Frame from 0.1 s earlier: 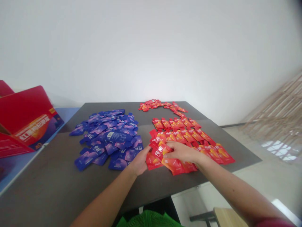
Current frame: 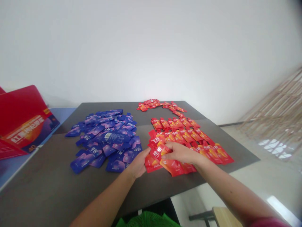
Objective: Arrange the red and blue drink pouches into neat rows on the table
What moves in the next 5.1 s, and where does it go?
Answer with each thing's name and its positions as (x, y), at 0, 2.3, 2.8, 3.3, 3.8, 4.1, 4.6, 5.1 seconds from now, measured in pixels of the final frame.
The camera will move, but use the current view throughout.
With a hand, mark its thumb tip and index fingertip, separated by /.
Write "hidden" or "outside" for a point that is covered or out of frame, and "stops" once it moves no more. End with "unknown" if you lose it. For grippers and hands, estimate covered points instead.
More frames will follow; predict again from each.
red drink pouch: (168, 161) hidden (171, 123) stops
red drink pouch: (158, 151) (155, 147) stops

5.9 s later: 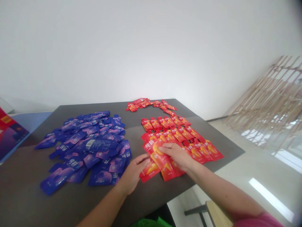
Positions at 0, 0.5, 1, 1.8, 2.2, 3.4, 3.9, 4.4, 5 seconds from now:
red drink pouch: (159, 155) (175, 119) (171, 121) stops
red drink pouch: (149, 170) (144, 157) (143, 157) (183, 113) (177, 119) stops
red drink pouch: hidden hidden hidden hidden (169, 112) (168, 107) (165, 107) (160, 98) (173, 189)
red drink pouch: hidden hidden hidden hidden hidden (168, 108) (166, 108) (157, 98) (167, 191)
left hand: (152, 160)/(153, 155) (140, 152)/(140, 147) (138, 152)/(139, 148) (142, 157)/(146, 153) (142, 155)/(145, 154) unknown
right hand: (159, 148)/(158, 152) (176, 113)/(176, 114) (170, 122)/(171, 120) (185, 111)/(184, 113) (179, 117)/(179, 118) (167, 110)/(170, 108) (166, 111)/(167, 110) (162, 103)/(163, 102) (171, 180)/(161, 164)

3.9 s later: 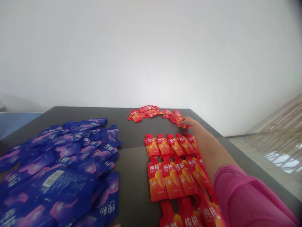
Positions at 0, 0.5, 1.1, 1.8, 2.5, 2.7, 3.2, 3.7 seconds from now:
red drink pouch: (179, 120) (176, 110) hidden outside (207, 141) (207, 143) (213, 148) (213, 148)
red drink pouch: (179, 120) (171, 109) hidden outside outside outside outside (157, 178)
right hand: (179, 125)/(180, 123) (178, 118)/(179, 116) unknown

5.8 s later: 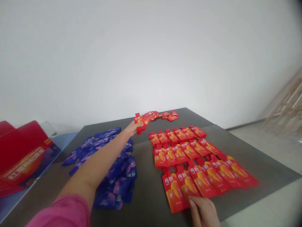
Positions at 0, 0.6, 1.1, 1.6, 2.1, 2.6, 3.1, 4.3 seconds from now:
red drink pouch: (141, 125) (177, 210) (169, 204) (169, 192) (171, 153) (170, 153) (170, 154) (169, 156)
red drink pouch: (139, 122) (146, 199) (145, 202) (141, 192) (141, 169) (155, 173) (152, 172) (181, 152)
left hand: (145, 125)/(145, 123) (159, 198)/(154, 175) (154, 193)/(154, 178) (149, 188)/(148, 178) (149, 165)/(147, 159) (161, 169)/(159, 161) (158, 168)/(156, 160) (152, 174)/(155, 168)
right hand: (189, 205)/(188, 200) (182, 194)/(180, 196) (174, 206)/(175, 201) (177, 183)/(176, 189) (172, 147)/(173, 150) (172, 156)/(173, 154) (171, 166)/(167, 158) (185, 150)/(188, 156)

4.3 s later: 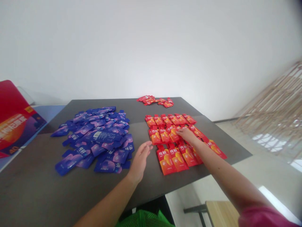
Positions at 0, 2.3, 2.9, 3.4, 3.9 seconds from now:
red drink pouch: hidden hidden (147, 106) (139, 108) (154, 95)
red drink pouch: hidden hidden (147, 116) (139, 121) (135, 110)
left hand: (150, 147)/(152, 143) (108, 130)/(116, 123) (136, 113)/(136, 109) (141, 116)/(136, 116) (140, 104)/(138, 104)

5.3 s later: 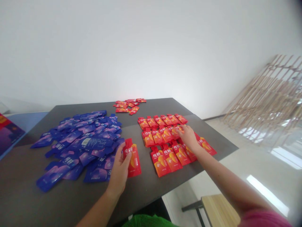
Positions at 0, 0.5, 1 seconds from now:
red drink pouch: (132, 158) (144, 159) hidden
left hand: (131, 151)/(125, 143) (141, 163)/(133, 148) (141, 160)/(139, 151)
right hand: (177, 131)/(178, 128) (149, 160)/(146, 161) unknown

